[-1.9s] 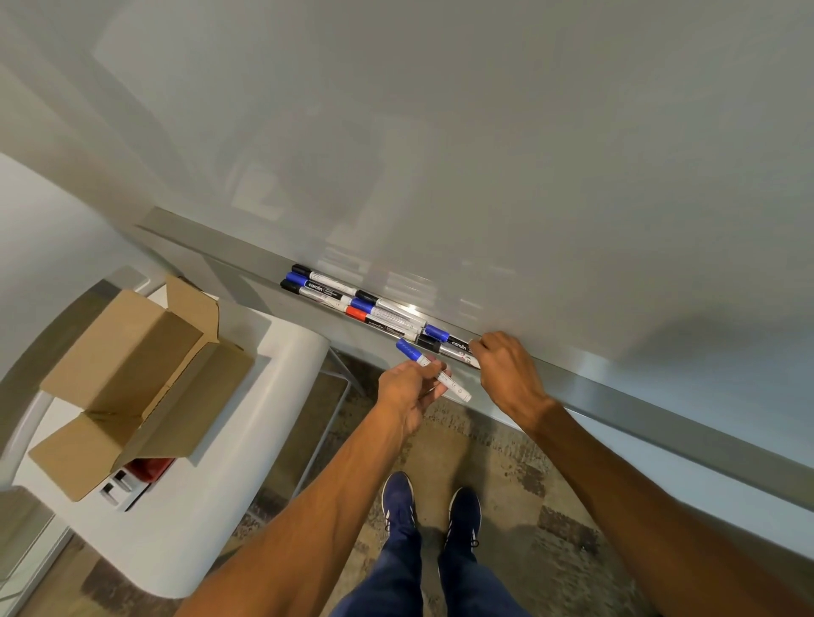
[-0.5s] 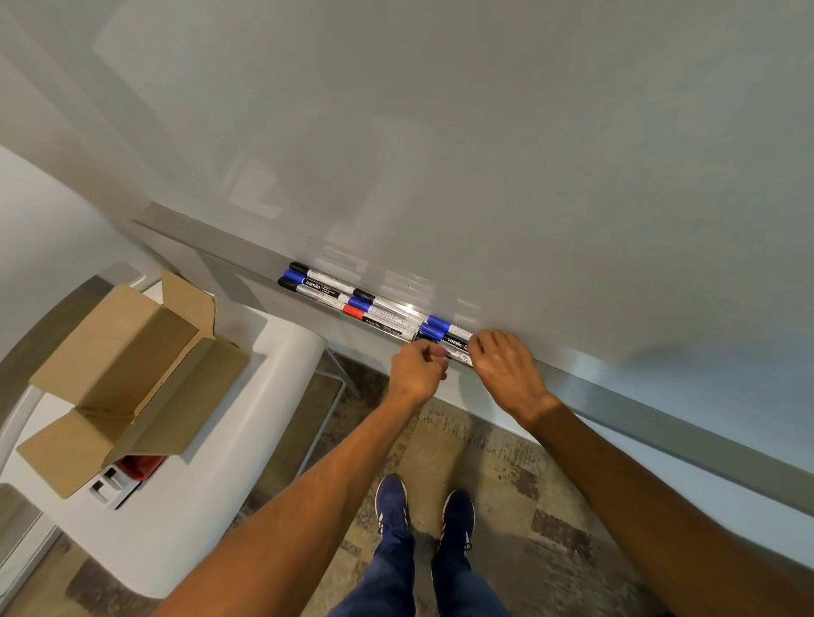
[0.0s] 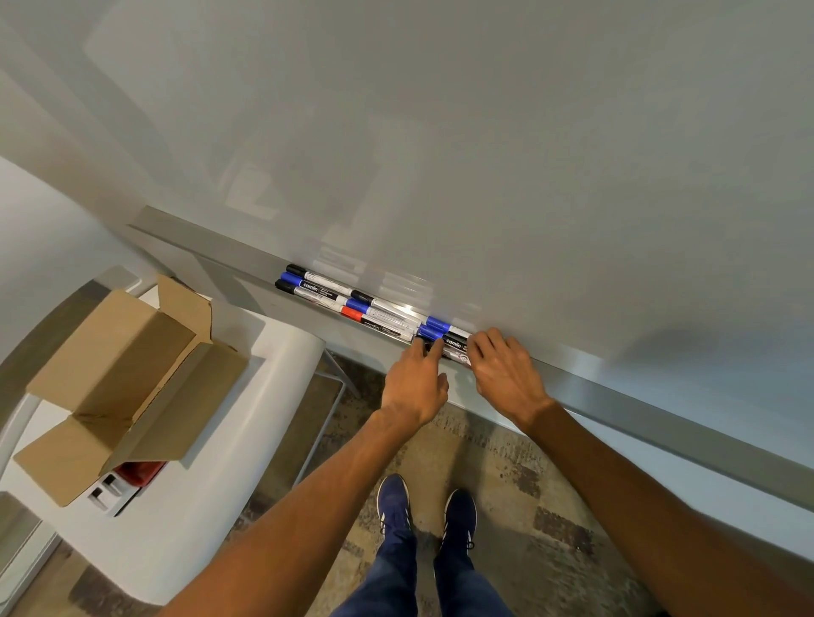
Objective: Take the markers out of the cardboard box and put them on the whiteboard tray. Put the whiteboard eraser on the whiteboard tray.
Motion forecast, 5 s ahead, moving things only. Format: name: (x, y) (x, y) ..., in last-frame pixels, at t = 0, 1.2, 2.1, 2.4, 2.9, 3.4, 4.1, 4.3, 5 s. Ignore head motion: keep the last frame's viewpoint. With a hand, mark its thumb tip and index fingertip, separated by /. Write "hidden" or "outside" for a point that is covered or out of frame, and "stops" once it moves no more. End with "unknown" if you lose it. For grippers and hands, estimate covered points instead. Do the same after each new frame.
brown cardboard box: (137, 388) (137, 388) (137, 388) (137, 388) (125, 389) (138, 373) (148, 369) stops
white whiteboard eraser: (111, 492) (111, 492) (111, 492) (111, 492) (111, 492) (111, 492) (111, 492) (111, 492) (118, 472)
left hand: (448, 370)/(440, 333) (440, 373)/(420, 327) (153, 461)/(120, 440) (3, 510)/outside (8, 482)/(5, 478) (29, 440)/(102, 428) (98, 468)/(61, 453) (74, 488)/(43, 476) (65, 483)/(45, 464)
right hand: (479, 371)/(477, 347) (460, 366)/(461, 333) (220, 433)/(199, 397) (137, 476)/(134, 458) (113, 472)/(112, 447) (132, 465)/(107, 432) (128, 458)/(124, 423) (116, 453)/(124, 426) (83, 512)/(92, 493)

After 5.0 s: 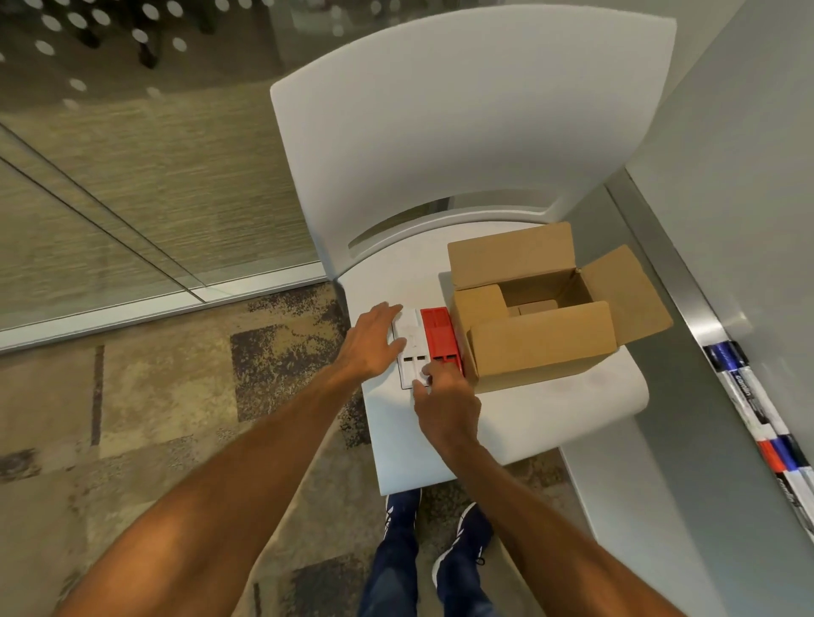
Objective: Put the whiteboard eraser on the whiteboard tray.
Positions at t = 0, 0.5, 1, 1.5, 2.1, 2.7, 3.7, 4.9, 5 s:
white whiteboard eraser: (411, 347) (408, 345) (393, 298) (495, 284) (719, 441) outside outside outside outside
left hand: (405, 335)/(397, 303) (406, 318)/(393, 301) (373, 270)/(371, 260) (468, 252)/(468, 238) (756, 489)/(796, 437) outside outside outside outside
right hand: (413, 379)/(424, 368) (408, 355)/(419, 357) (405, 328)/(419, 312) (515, 333)/(556, 289) outside outside outside outside outside

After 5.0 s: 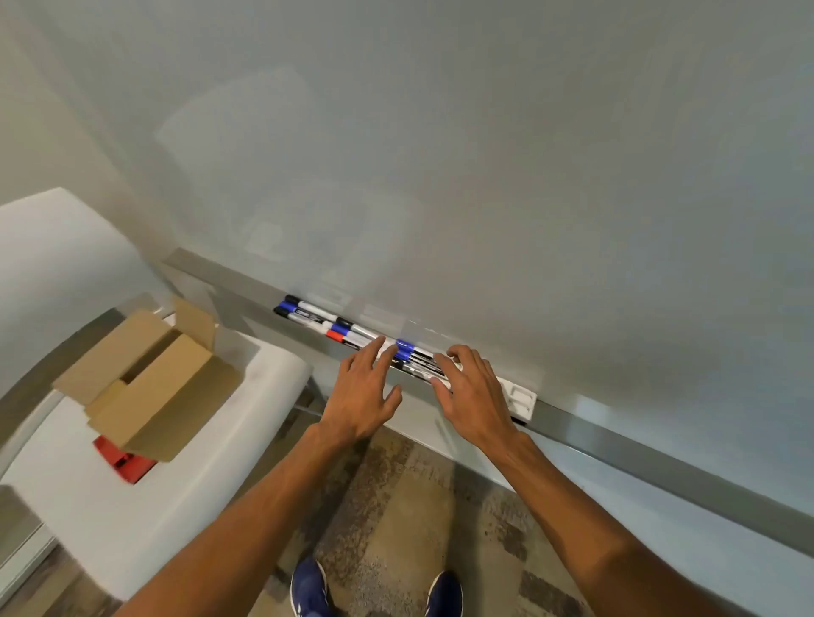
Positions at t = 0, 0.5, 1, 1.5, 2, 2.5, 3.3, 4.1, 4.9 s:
red whiteboard eraser: (125, 459) (125, 459) (125, 459) (125, 450) (124, 458) (53, 450) (238, 361) (508, 400) (561, 426)
left hand: (401, 382)/(390, 341) (182, 378)/(151, 344) (25, 456)/(13, 435) (111, 455)/(100, 445) (112, 460)/(91, 441) (39, 452)/(0, 437) (188, 380)/(190, 337) (474, 415)/(483, 378) (527, 445)/(536, 400)
right hand: (429, 387)/(434, 361) (220, 381)/(225, 347) (34, 463)/(53, 443) (81, 488)/(91, 471) (86, 500)/(96, 470) (35, 484)/(51, 437) (240, 395)/(237, 341) (541, 448)/(545, 399) (612, 475)/(602, 433)

